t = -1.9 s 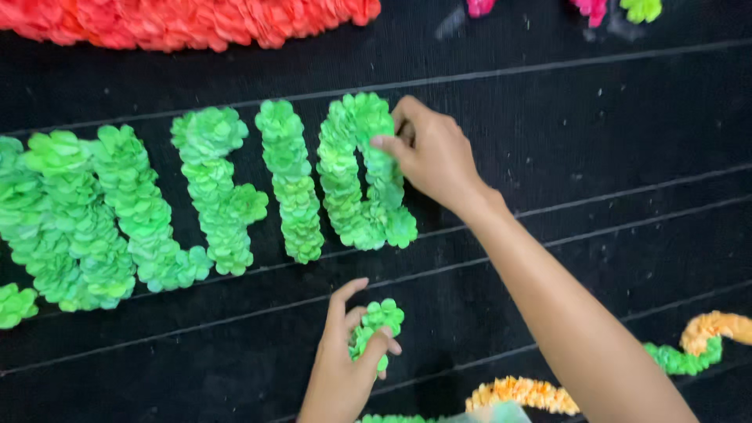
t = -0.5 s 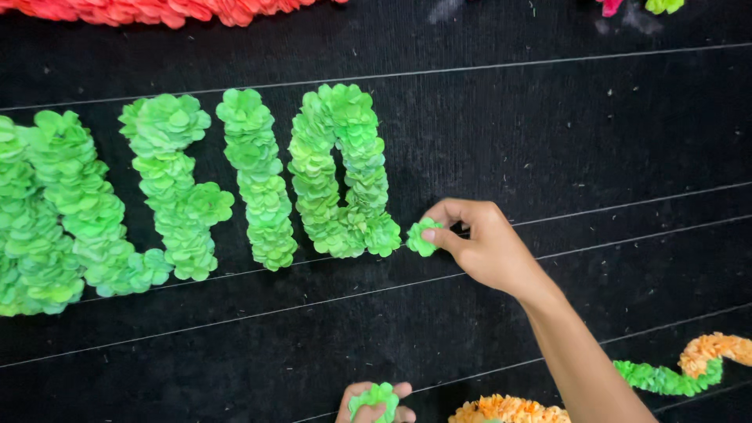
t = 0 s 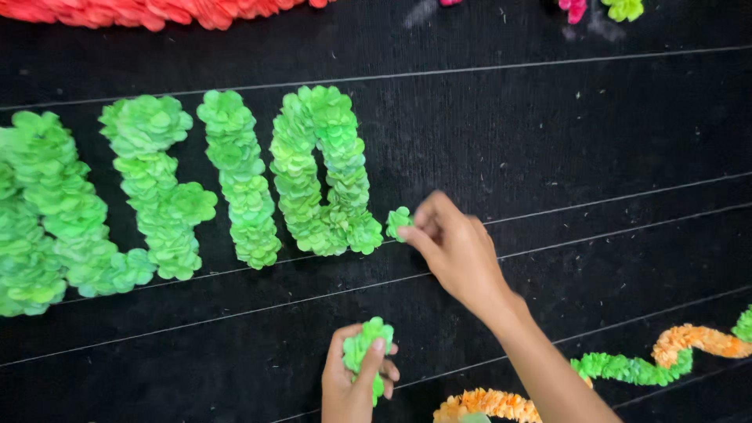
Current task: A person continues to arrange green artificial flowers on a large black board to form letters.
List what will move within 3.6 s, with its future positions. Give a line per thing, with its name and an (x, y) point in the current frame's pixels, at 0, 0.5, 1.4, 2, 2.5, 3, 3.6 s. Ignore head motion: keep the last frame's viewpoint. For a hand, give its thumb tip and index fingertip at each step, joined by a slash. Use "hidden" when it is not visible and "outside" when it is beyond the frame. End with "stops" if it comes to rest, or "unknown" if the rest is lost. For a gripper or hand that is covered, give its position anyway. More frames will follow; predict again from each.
handful of green artificial flowers: (368, 350) (406, 278) (383, 274) (383, 302) (384, 327) (386, 273) (393, 265)
green artificial flower: hidden (424, 273) (401, 217) (424, 234) (405, 204) (409, 207) (402, 200)
left hand: (382, 346)/(375, 339) (404, 302)/(416, 260) (395, 301)/(401, 241) (380, 300)/(402, 229) (387, 309)/(402, 285) (395, 287)/(387, 268) (390, 278)/(387, 271)
right hand: (404, 240)/(418, 242) (431, 268)/(434, 275) (410, 219)/(407, 221) (426, 242)/(429, 242) (408, 208)/(411, 215) (415, 210)/(417, 211) (409, 206)/(424, 210)

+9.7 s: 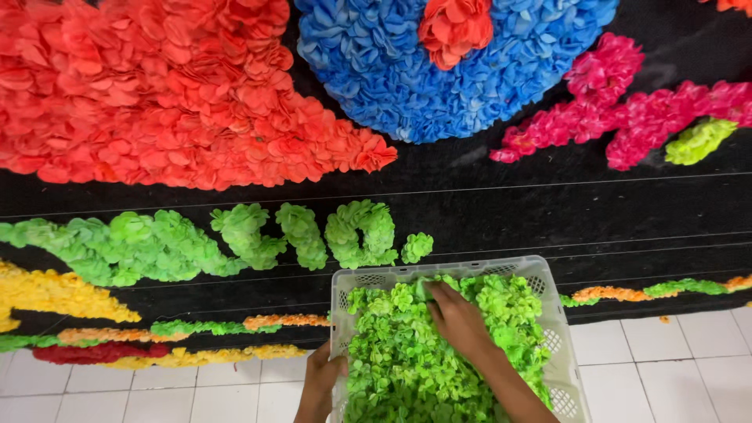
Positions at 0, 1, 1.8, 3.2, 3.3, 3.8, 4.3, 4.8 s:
white plastic basket of green flowers: (452, 350) (452, 334) stops
green artificial flower: hidden (445, 355) (449, 345) (422, 241) (423, 237) (421, 241) (421, 241) hidden
green artificial flower: hidden hidden (419, 347) (411, 286) (409, 280) hidden hidden hidden
left hand: (349, 369)/(358, 347) (392, 382)/(397, 360) (437, 353)/(431, 339) (412, 291)/(407, 280) (411, 289)/(399, 279) (459, 345)/(435, 308) (423, 321)/(425, 321) (398, 313)/(408, 302)
right hand: (434, 311)/(419, 290) (455, 354)/(466, 357) (453, 356)/(451, 356) (427, 238)/(431, 242) (425, 241)/(435, 245) (436, 267)/(435, 262) (428, 251)/(434, 257) (431, 239)/(436, 245)

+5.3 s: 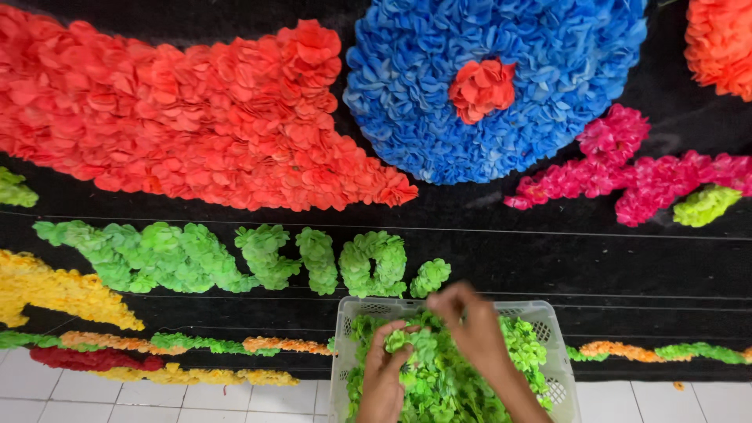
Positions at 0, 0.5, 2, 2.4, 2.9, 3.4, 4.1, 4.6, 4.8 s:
green artificial flower: hidden hidden hidden hidden hidden (391, 396) (402, 324) (413, 329) (428, 326)
left hand: (414, 351)/(410, 331) (412, 345)/(405, 319) (412, 372)/(416, 364) outside/(412, 399) outside/(407, 411) (399, 350)/(404, 346) (423, 322)/(420, 324) (417, 337)/(415, 336) (426, 343)/(426, 340)
right hand: (432, 311)/(438, 313) (449, 306)/(446, 300) (463, 349)/(461, 354) (440, 412)/(426, 400) (437, 358)/(432, 365) (448, 328)/(447, 318) (460, 310)/(451, 306) (444, 345)/(444, 326) (436, 348)/(447, 318)

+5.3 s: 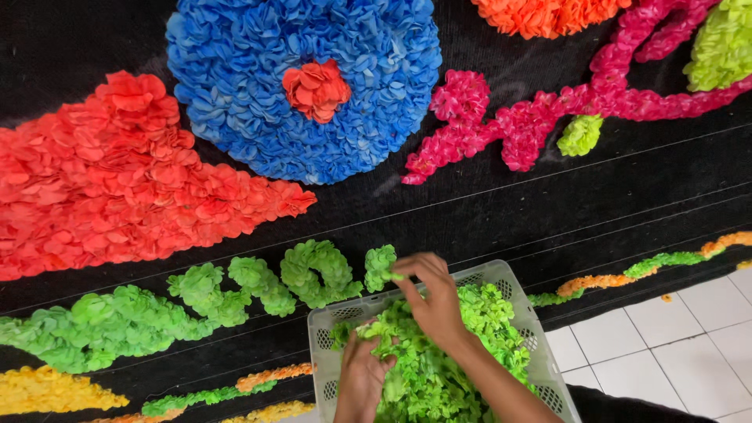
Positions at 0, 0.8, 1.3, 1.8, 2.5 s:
green artificial flower: (385, 270) (382, 255) stops
green artificial flower: hidden hidden hidden (415, 369) (395, 374)
left hand: (378, 340)/(355, 331) (384, 338)/(375, 333) (381, 347)/(355, 351) (426, 370)/(429, 365) (403, 380)/(407, 366)
right hand: (396, 285)/(393, 281) (388, 264)/(394, 267) (434, 384)/(439, 386) (437, 386)/(430, 379) (438, 383)/(435, 380)

